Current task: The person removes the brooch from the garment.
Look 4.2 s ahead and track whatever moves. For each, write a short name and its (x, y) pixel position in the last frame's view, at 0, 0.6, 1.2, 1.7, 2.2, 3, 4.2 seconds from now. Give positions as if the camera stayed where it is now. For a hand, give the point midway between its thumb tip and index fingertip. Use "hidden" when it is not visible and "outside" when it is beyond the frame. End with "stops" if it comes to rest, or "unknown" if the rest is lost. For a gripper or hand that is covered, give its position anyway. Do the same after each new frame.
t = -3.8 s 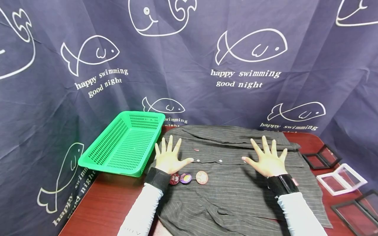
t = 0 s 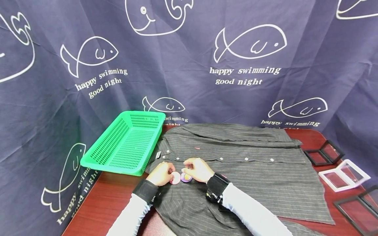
left hand: (176, 176) (176, 175) (176, 175) (176, 171) (177, 172) (176, 181) (178, 185)
right hand: (187, 168) (184, 174) (182, 175) (182, 175) (180, 175) (180, 180) (181, 189)

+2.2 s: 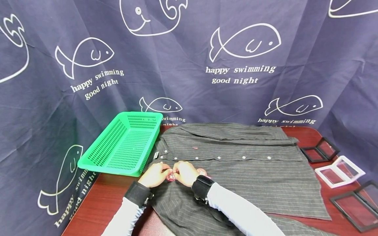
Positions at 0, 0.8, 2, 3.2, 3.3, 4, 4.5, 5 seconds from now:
left hand: (175, 172) (174, 181) (176, 184) stops
right hand: (178, 175) (178, 180) (179, 188) stops

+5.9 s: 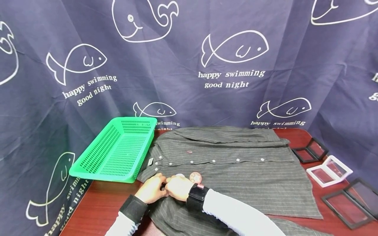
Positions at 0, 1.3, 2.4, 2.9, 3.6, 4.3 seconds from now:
left hand: (169, 191) (170, 189) (165, 184) (165, 183) (166, 181) (169, 185)
right hand: (172, 193) (172, 192) (173, 184) stops

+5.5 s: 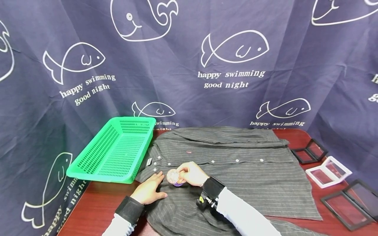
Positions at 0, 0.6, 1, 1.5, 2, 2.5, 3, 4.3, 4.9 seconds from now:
round dark red patterned pin badge: (173, 176) (194, 160) (213, 152) (219, 151) (221, 150) (222, 150) (221, 150) (211, 157) (209, 158)
right hand: (181, 177) (203, 160) (221, 153) (227, 152) (230, 151) (230, 152) (229, 152) (220, 158) (217, 160)

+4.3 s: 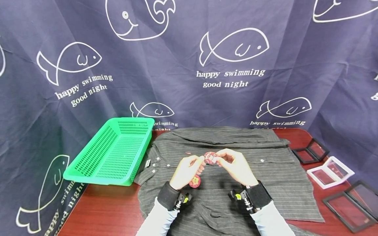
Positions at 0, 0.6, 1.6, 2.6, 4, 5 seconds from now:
right hand: (219, 159) (217, 161) (219, 159) (214, 156) (211, 161) (211, 161)

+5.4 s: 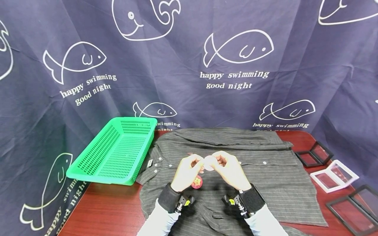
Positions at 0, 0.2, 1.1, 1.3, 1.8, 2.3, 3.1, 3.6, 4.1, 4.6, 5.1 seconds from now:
round dark red patterned pin badge: (210, 163) (210, 163) (209, 163) (209, 162) (209, 162) (207, 162) (204, 162) (205, 163) (204, 163) (211, 162) (233, 154)
left hand: (209, 163) (208, 164) (209, 163) (208, 163) (206, 163) (205, 163) (203, 163) (204, 163) (203, 164) (198, 160) (183, 161)
right hand: (214, 162) (213, 162) (213, 161) (213, 162) (217, 159) (224, 155) (214, 166) (214, 168) (215, 169) (220, 164) (243, 159)

